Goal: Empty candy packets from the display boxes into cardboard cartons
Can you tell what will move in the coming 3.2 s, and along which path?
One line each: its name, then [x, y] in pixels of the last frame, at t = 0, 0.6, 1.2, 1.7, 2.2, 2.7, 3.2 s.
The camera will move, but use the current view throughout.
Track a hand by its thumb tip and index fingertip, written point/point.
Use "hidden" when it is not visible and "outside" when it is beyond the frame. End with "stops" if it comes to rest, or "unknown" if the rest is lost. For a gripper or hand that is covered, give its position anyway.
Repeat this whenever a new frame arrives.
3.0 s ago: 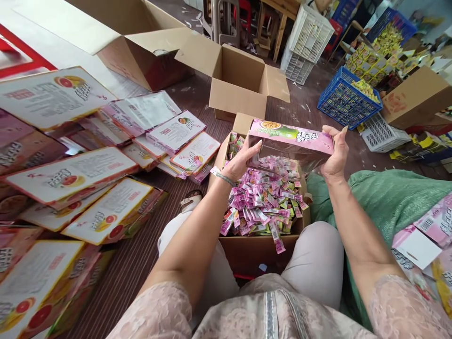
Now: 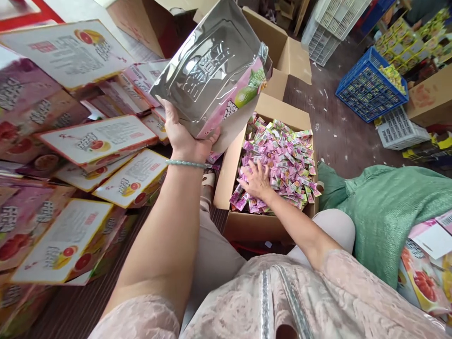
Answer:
pink guava and passion fruit display box: [212, 77] [230, 82] [217, 77] [245, 83] [299, 138] [338, 177] [320, 183]
left hand: [156, 97]/[188, 96] [183, 92]/[211, 100] [184, 91]/[201, 95] [203, 99]/[224, 108] unknown
right hand: [239, 185]/[242, 171] [231, 210]/[229, 195] [243, 185]/[247, 167] [263, 183]/[267, 166] [321, 170]/[305, 164] [342, 185]/[337, 180] [324, 186]/[322, 185]

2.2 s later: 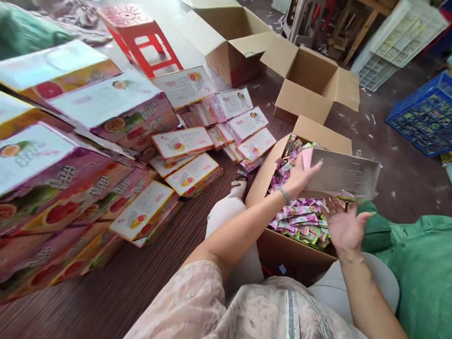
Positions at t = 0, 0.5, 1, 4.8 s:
pink guava and passion fruit display box: [341, 170] [384, 222] [357, 221] hidden
small utility knife: hidden hidden [250, 173] [234, 171]
right hand: [363, 209]/[342, 196] [389, 233]/[382, 224] [363, 226]/[360, 223] [326, 257]/[318, 240]

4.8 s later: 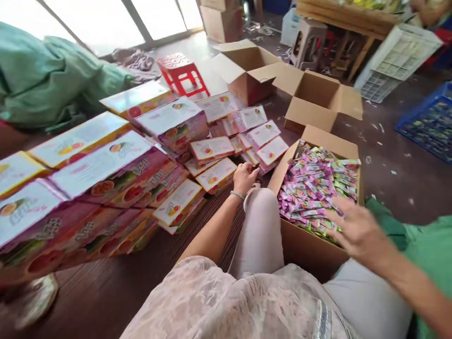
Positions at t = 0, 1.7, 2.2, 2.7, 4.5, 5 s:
pink and yellow grapefruit display box: hidden [333, 179] [335, 191] [325, 193] [330, 216] [318, 188]
right hand: [332, 228]/[325, 215] [357, 179]/[347, 175] [358, 188]/[342, 186] unknown

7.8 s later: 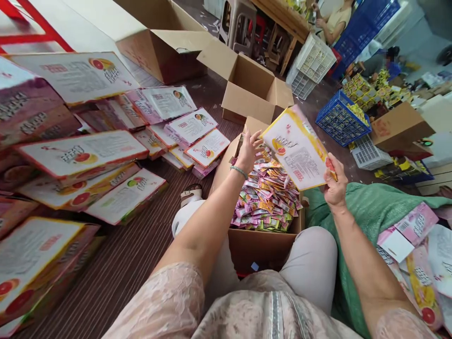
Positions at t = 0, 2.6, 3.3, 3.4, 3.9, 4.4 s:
pink and yellow grapefruit display box: [298, 148] [294, 240] [276, 220] [276, 215] [272, 235] [279, 230]
small utility knife: hidden hidden [288, 163] [287, 164] [274, 152] hidden
heap of pink candy packets: [265, 196] hidden [268, 181] [267, 179] [271, 185] [271, 185]
right hand: [324, 169]/[327, 155] [365, 200]/[360, 219] [289, 202]/[294, 199] [287, 193]/[289, 195] [312, 212]/[309, 217] [300, 200]/[304, 211]

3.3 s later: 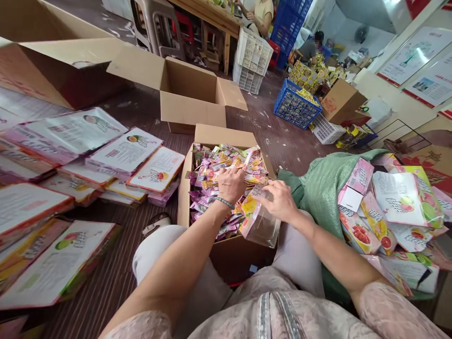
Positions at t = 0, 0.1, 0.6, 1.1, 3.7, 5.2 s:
pink and yellow grapefruit display box: [260, 217] [259, 212] [258, 232] [263, 225] [385, 278] hidden
small utility knife: [247, 160] [247, 161] [231, 153] hidden hidden hidden
heap of pink candy packets: [226, 184] [224, 183] [228, 187] [228, 187] [237, 191] [240, 190]
left hand: [239, 178]/[242, 179] [238, 177]/[241, 179] [230, 171]/[231, 171] [261, 173]/[261, 183] [234, 199]/[229, 186] [231, 209]/[221, 197]
right hand: [258, 197]/[263, 192] [254, 189]/[257, 190] [276, 199]/[277, 204] [265, 192]/[271, 200] unknown

